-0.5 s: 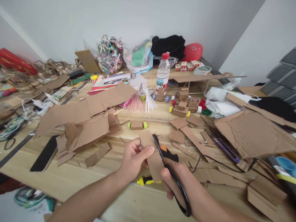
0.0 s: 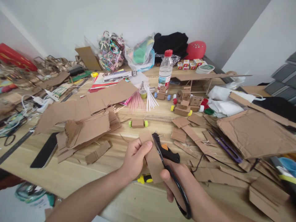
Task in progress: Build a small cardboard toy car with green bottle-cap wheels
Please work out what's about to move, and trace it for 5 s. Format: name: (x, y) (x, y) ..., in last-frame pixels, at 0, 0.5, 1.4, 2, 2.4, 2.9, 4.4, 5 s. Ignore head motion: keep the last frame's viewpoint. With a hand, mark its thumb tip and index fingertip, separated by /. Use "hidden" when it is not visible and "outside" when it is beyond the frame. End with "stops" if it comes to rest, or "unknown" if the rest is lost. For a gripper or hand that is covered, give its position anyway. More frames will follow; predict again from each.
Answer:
rectangular cardboard strip: (152, 157) (154, 160) (158, 165) (158, 166) (156, 165) (157, 165) (155, 147) (146, 135)
black-handled scissors: (168, 168) (168, 168) (169, 168) (170, 170) (168, 168) (168, 168) (197, 140) (196, 144)
left hand: (157, 139)/(148, 153) (159, 141)/(150, 155) (165, 147)/(155, 162) (158, 138)/(147, 155) (157, 138)/(146, 156) (157, 138)/(147, 154) (146, 131)/(147, 141) (157, 136)/(150, 139)
right hand: (154, 166)/(159, 180) (155, 167)/(160, 181) (155, 166)/(154, 173) (153, 165)/(157, 177) (154, 165)/(152, 174) (153, 165)/(154, 175) (172, 147)/(171, 154) (191, 136)/(194, 145)

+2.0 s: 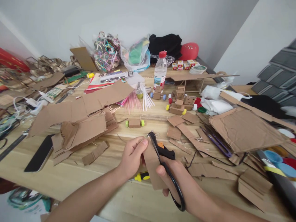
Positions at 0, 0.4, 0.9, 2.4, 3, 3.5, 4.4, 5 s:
rectangular cardboard strip: (153, 163) (152, 162) (152, 162) (150, 145) (142, 134) (137, 130) (133, 130) (135, 131)
black-handled scissors: (164, 166) (163, 165) (163, 165) (190, 137) (189, 141) (197, 135) (166, 158) (167, 161)
left hand: (153, 137)/(143, 154) (152, 137)/(142, 154) (152, 136)/(143, 153) (141, 129)/(143, 140) (152, 135)/(146, 137) (151, 136)/(142, 133) (151, 136)/(141, 134) (155, 142)/(144, 138)
right hand: (149, 162)/(153, 174) (150, 163)/(149, 171) (148, 163)/(150, 173) (167, 144)/(166, 152) (185, 134)/(187, 142) (201, 136)/(203, 140) (167, 165)/(155, 159) (161, 167)/(162, 160)

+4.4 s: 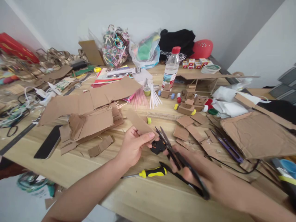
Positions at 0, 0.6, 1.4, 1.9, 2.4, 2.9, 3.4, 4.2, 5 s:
black-handled scissors: (177, 157) (176, 161) (176, 159) (178, 156) (178, 159) (177, 156) (178, 159) (177, 157) (203, 135)
left hand: (162, 134)/(150, 132) (167, 140)/(154, 136) (165, 141)/(152, 135) (165, 142)/(155, 137) (164, 144)/(154, 137) (165, 143)/(153, 137) (165, 144)/(155, 139) (165, 142)/(153, 137) (165, 139)/(155, 137)
right hand: (177, 165)/(163, 157) (168, 166)/(170, 159) (164, 164)/(177, 164) (171, 156)/(180, 159) (167, 162)/(181, 162) (179, 155)/(184, 164) (169, 159)/(181, 159) (174, 156)/(181, 164) (198, 132)/(206, 143)

